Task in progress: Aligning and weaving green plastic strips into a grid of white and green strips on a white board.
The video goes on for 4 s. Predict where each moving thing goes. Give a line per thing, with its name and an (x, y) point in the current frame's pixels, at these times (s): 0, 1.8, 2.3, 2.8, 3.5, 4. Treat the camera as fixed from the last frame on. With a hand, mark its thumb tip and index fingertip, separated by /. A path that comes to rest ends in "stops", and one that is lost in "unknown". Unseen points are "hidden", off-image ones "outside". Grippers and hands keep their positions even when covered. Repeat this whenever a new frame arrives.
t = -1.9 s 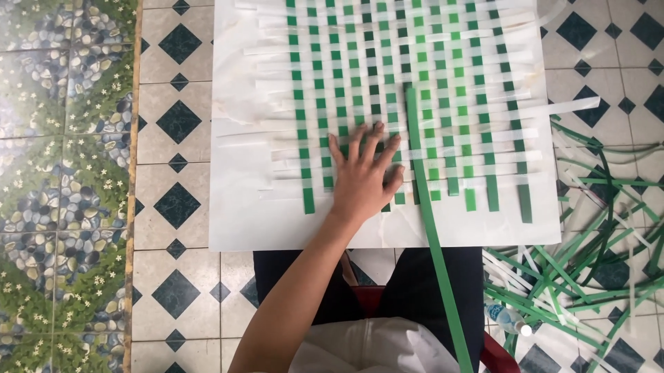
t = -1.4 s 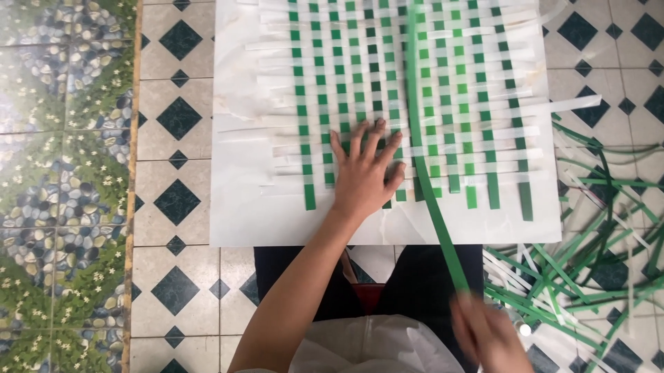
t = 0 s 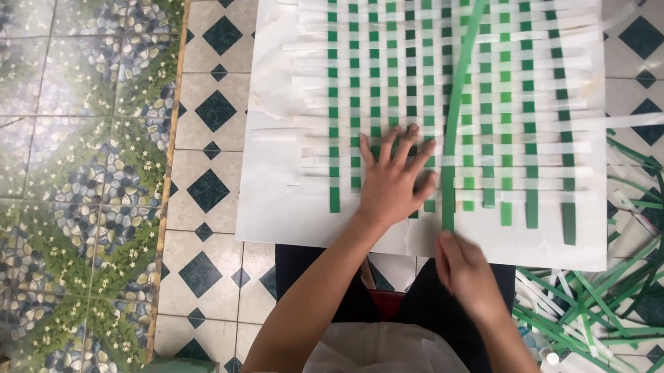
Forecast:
long green plastic strip: (452, 114) hidden hidden (597, 319) (627, 80) outside

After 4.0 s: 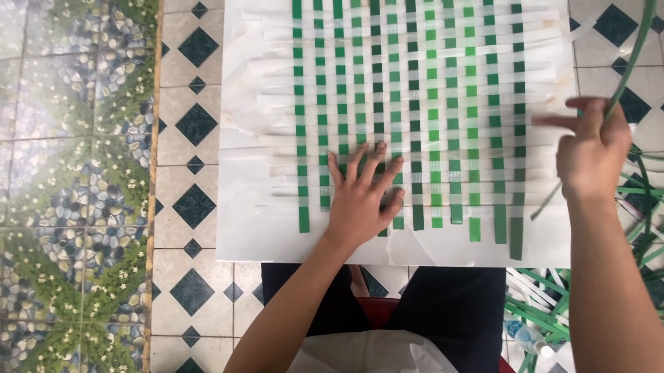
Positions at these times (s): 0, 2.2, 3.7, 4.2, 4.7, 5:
long green plastic strip: (625, 78) (446, 325) (487, 285) (468, 283) (464, 289) (475, 287)
left hand: (403, 189)/(401, 162) (393, 289)/(393, 318) (411, 244)/(395, 203) stops
right hand: (597, 103)/(569, 108) (492, 358)/outside (500, 304)/(509, 336) (483, 308)/(491, 331) (486, 314)/(487, 331) (491, 314)/(499, 341)

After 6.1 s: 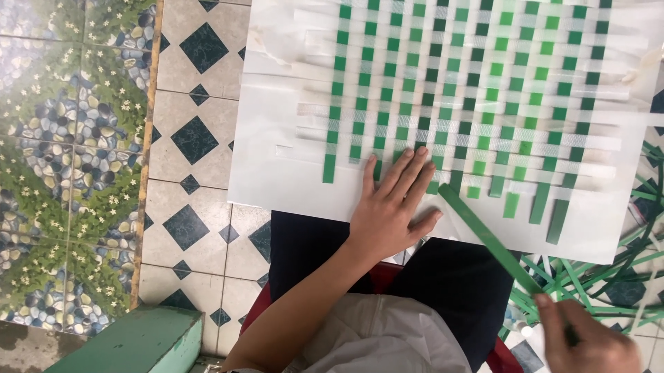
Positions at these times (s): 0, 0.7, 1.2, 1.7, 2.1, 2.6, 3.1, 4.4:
long green plastic strip: (514, 267) (522, 256) (532, 259) (507, 249) (523, 245) (492, 195) (565, 230) (432, 277)
left hand: (443, 210)/(433, 166) (442, 210)/(432, 167) (442, 209)/(433, 166) (441, 210)/(432, 165) (442, 210)/(432, 165) (442, 210)/(432, 167) (442, 210)/(431, 166) (421, 279)/(436, 236)
right hand: (537, 298)/(546, 323) (540, 288)/(547, 309) (549, 286)/(553, 313) (530, 283)/(532, 295) (541, 279)/(543, 304) (512, 225)/(526, 266) (571, 266)/(561, 292) (473, 308)/(458, 288)

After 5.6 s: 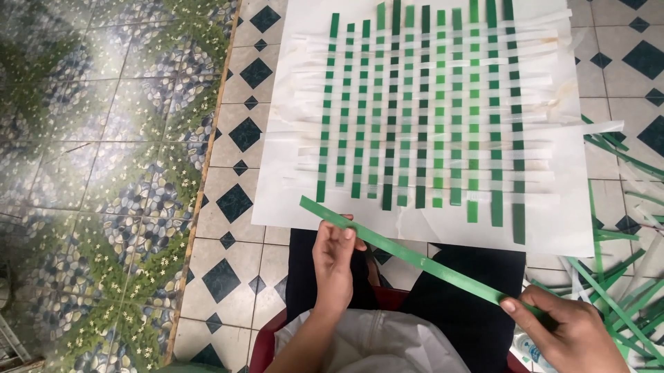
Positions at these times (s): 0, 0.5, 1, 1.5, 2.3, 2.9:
long green plastic strip: (446, 275) (443, 270) (543, 234) (559, 217) (557, 218) (589, 219)
woven mat of green and white strips: (416, 112) (416, 112) (416, 112) (428, 152) (410, 130) (409, 130)
left hand: (351, 230)/(352, 226) (404, 249)/(406, 254) (414, 235)/(393, 175) (422, 266)/(419, 219) (396, 160)/(363, 124) (359, 250)/(370, 205)
right hand: (508, 307)/(524, 325) (476, 296)/(488, 304) (562, 281)/(570, 275) (571, 272)/(569, 264) (562, 272)/(562, 265) (592, 280)/(587, 271)

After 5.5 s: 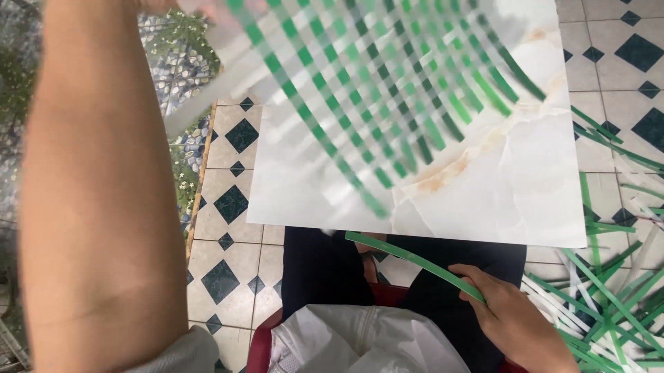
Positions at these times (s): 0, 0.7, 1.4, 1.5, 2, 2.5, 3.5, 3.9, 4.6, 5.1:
long green plastic strip: (441, 273) (565, 211) (461, 222) (458, 217) (576, 185) (508, 264) hidden hidden (486, 144) (474, 158)
woven mat of green and white strips: (373, 67) (383, 100) (395, 92) (395, 92) (392, 91) (392, 91) (382, 95) stops
left hand: outside (276, 167)/(280, 164) (452, 198)/(456, 203) (442, 184)/(434, 199) (374, 169)/(370, 137) (377, 190)/(385, 157) (370, 179)/(383, 158) (373, 192)/(377, 163) (347, 206)/(319, 160) (341, 202)/(310, 158)
right hand: (464, 292)/(448, 271) (569, 267)/(571, 258) (504, 278)/(490, 285) (512, 275)/(506, 292) (595, 255)/(581, 300) (598, 254)/(582, 253) unknown

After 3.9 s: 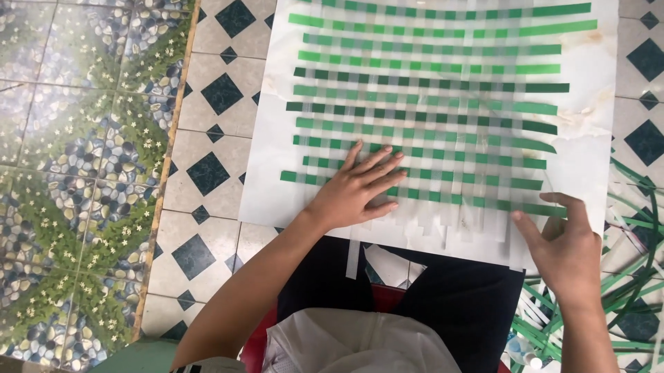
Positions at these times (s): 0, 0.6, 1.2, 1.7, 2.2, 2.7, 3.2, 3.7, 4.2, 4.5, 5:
long green plastic strip: hidden (529, 165) (507, 174) (508, 165) (510, 166) (531, 164) (483, 162) (439, 160) (435, 149) (436, 149) (447, 140)
left hand: (398, 205)/(407, 173) (370, 222)/(344, 167) (364, 217)/(332, 163) (367, 215)/(337, 174) (368, 216)/(338, 175) (368, 216)/(338, 161) (387, 216)/(367, 158) (385, 216)/(368, 164) (388, 213)/(367, 166) (389, 212)/(369, 168) (389, 215)/(367, 139)
right hand: (517, 216)/(544, 201) (515, 221)/(535, 200) (499, 234)/(526, 210) (511, 227)/(529, 204) (511, 226)/(525, 209) (530, 223)/(548, 202) (464, 199)/(472, 163) (451, 213)/(465, 173) (446, 206)/(470, 176) (447, 207)/(467, 182) (447, 201)/(468, 149)

